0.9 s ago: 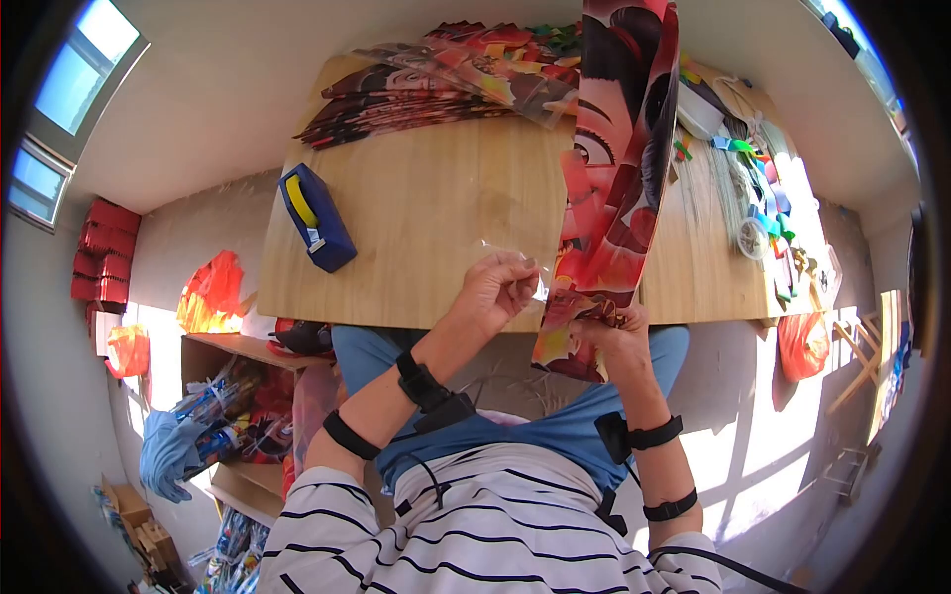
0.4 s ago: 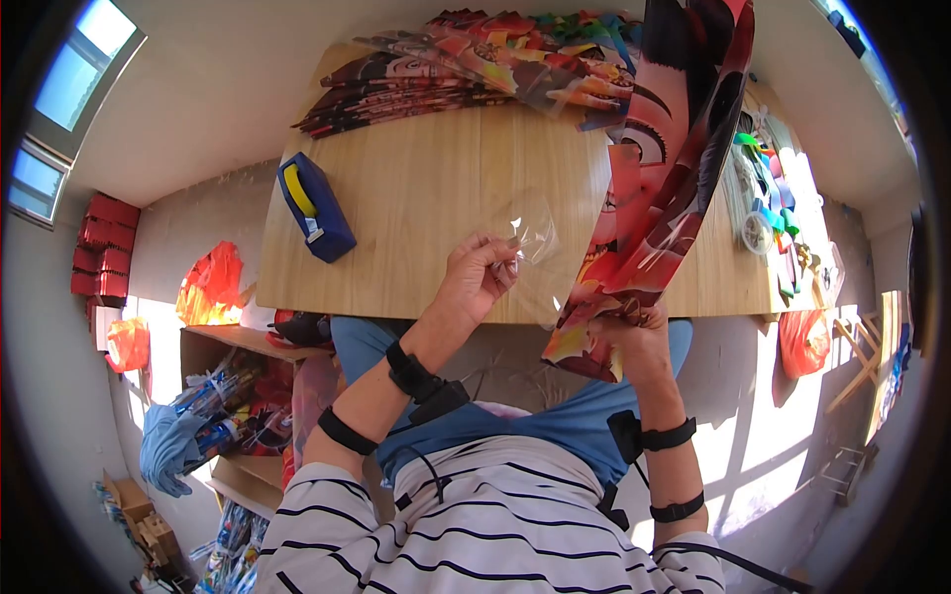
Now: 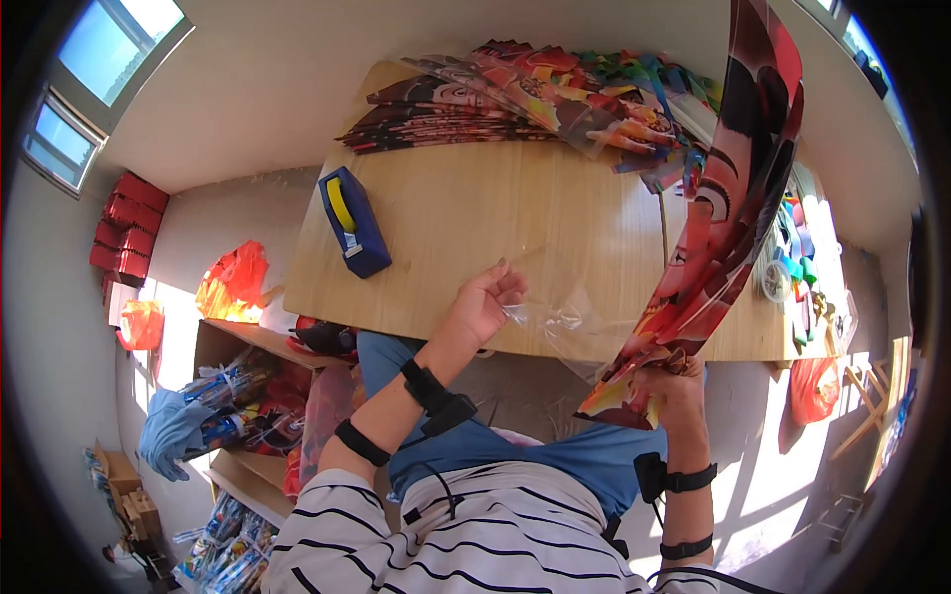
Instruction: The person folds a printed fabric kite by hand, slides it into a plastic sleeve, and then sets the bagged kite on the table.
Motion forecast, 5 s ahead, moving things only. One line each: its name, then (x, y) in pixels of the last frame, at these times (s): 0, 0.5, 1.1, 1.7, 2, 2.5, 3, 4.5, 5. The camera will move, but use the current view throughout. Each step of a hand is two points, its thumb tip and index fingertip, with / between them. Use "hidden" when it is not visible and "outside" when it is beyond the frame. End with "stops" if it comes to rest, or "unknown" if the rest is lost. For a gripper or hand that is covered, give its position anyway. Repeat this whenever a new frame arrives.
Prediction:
folded red printed kite: (724, 208) (757, 275) (789, 282) (673, 28) (622, 29) (638, 232) (616, 254) (629, 405) (640, 417)
clear plastic sleeve: (572, 319) (590, 331) (588, 368) (526, 265) (510, 179) (522, 196) (535, 216) (535, 197) (541, 209)
left hand: (503, 264)/(505, 270) (446, 247)/(448, 246) (528, 289)/(555, 242) (480, 245)/(476, 248) (463, 235)/(459, 241) (515, 289)/(508, 282) (532, 298)/(523, 291) (527, 278)/(529, 284) (534, 301)/(529, 301)
right hand: (639, 377)/(645, 344) (705, 429)/(709, 401) (737, 447)/(745, 421) (740, 124)/(745, 90) (641, 91)/(641, 62) (630, 339)/(634, 317) (606, 339)/(608, 314) (670, 505)/(669, 489) (681, 518)/(679, 504)

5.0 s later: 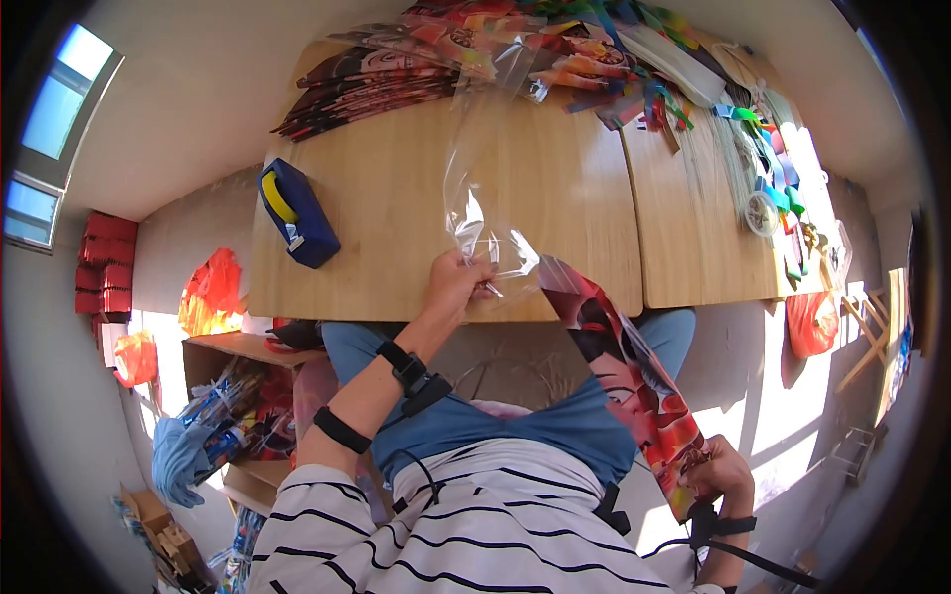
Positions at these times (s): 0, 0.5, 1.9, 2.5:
folded red printed kite: (627, 374) (597, 387) (587, 376) (587, 374)
clear plastic sleeve: (484, 163) (483, 172) (421, 181) (432, 177)
left hand: (492, 264)/(486, 264) (463, 257)/(427, 222) (373, 136)/(356, 124) (495, 266)/(487, 249)
right hand: (683, 481)/(680, 466) (657, 482)/(654, 463) (648, 469)/(649, 454) (648, 464)/(653, 445)

